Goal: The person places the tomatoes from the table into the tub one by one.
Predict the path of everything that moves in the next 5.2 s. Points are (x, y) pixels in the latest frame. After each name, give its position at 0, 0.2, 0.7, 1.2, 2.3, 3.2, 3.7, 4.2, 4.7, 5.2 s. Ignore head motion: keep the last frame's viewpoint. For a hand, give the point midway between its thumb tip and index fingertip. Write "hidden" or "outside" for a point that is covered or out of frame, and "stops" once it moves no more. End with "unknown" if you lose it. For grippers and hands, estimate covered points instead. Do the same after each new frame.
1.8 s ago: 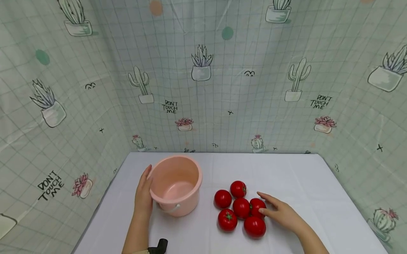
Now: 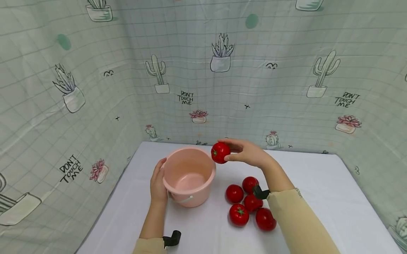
red tomato: (221, 152) (206, 151) (182, 166) (183, 179) (192, 179) stops
red tomato: (266, 219) (266, 219) (266, 219) (266, 219) (266, 219) (266, 219) (268, 219) (271, 216) (268, 196) (256, 170)
right hand: (222, 150) (208, 148) (181, 163) (182, 176) (234, 162) (266, 209) (265, 213) (270, 211) (267, 193) (256, 168)

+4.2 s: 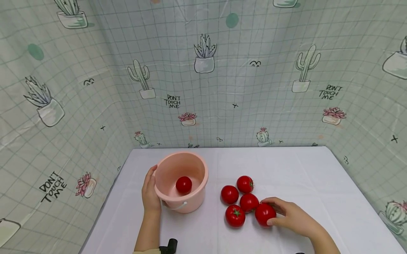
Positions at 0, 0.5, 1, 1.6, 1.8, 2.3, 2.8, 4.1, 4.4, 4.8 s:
red tomato: (265, 214) (260, 194) (247, 169) (217, 153) (205, 153) (179, 162) (174, 176) (188, 191) stops
right hand: (264, 209) (260, 191) (247, 167) (217, 151) (205, 151) (177, 159) (171, 173) (211, 160) (236, 167) (246, 176)

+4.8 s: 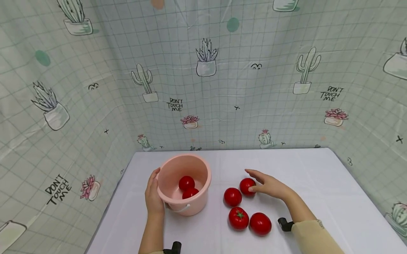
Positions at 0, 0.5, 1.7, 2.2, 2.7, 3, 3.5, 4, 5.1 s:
red tomato: (247, 186) (247, 186) (233, 157) (206, 148) (185, 157) (178, 168) (176, 180) (178, 195) (178, 195)
right hand: (248, 178) (247, 183) (234, 155) (208, 147) (187, 155) (180, 167) (175, 180) (177, 180) (225, 168)

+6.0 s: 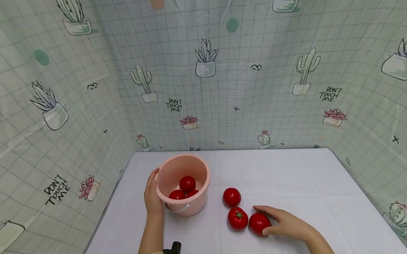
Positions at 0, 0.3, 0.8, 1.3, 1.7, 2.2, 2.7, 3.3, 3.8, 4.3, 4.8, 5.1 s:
red tomato: (259, 224) (260, 223) (260, 223) (259, 222) (257, 206) (247, 179) (224, 163) (198, 165) (180, 172) (179, 178) (186, 184) (186, 184)
right hand: (258, 216) (257, 218) (257, 219) (257, 217) (255, 203) (245, 177) (224, 162) (197, 163) (178, 171) (176, 177) (181, 168) (198, 162)

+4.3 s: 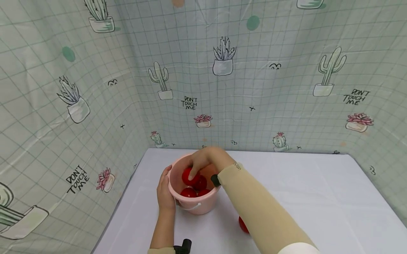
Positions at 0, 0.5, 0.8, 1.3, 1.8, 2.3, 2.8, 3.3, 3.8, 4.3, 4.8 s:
red tomato: (191, 176) (200, 185) stops
red tomato: (244, 200) (244, 200) (244, 200) (244, 200) (244, 200) (245, 199) (245, 199) (243, 191) (237, 167) (218, 156) (199, 159)
right hand: (188, 175) (194, 166) (211, 161) (241, 183) (245, 195) (246, 196) (245, 196) (244, 188) (240, 164) (221, 153) (202, 156)

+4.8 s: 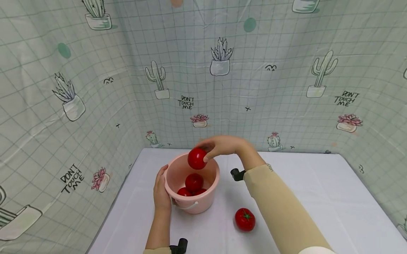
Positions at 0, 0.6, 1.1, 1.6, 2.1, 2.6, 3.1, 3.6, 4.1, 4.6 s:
red tomato: (197, 158) (186, 172) (185, 179) stops
red tomato with green stem: (245, 219) (245, 219) (245, 219) (245, 219) (245, 219) (245, 219) (245, 219) (245, 219) (244, 210) (236, 179)
right hand: (199, 155) (186, 170) (188, 166) (222, 163) (248, 206) (248, 214) (247, 216) (245, 215) (245, 207) (238, 177)

